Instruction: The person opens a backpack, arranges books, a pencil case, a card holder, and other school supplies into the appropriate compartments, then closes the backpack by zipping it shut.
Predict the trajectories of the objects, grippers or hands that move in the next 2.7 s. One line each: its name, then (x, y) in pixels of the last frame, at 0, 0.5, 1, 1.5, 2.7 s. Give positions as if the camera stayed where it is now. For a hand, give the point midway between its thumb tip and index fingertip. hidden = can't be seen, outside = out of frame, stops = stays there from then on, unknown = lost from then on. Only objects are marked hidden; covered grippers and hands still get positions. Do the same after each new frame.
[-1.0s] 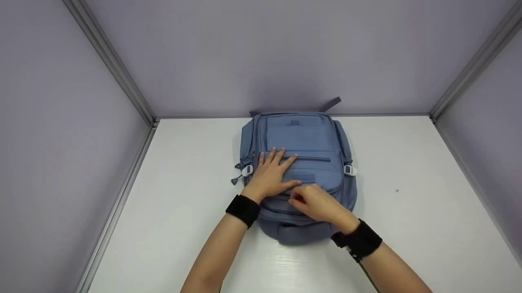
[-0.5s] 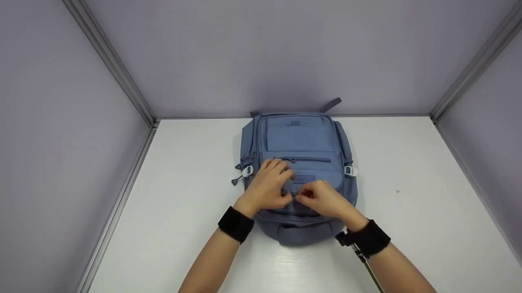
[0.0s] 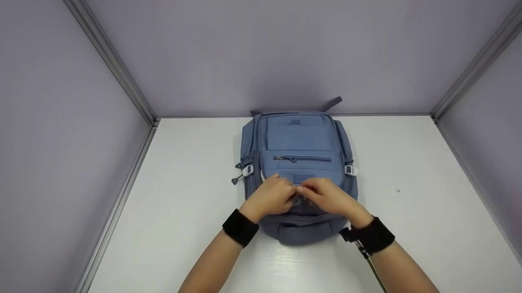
left hand: (292, 195) (289, 193) (276, 191) (253, 181) (253, 154)
right hand: (297, 192) (305, 194) stops

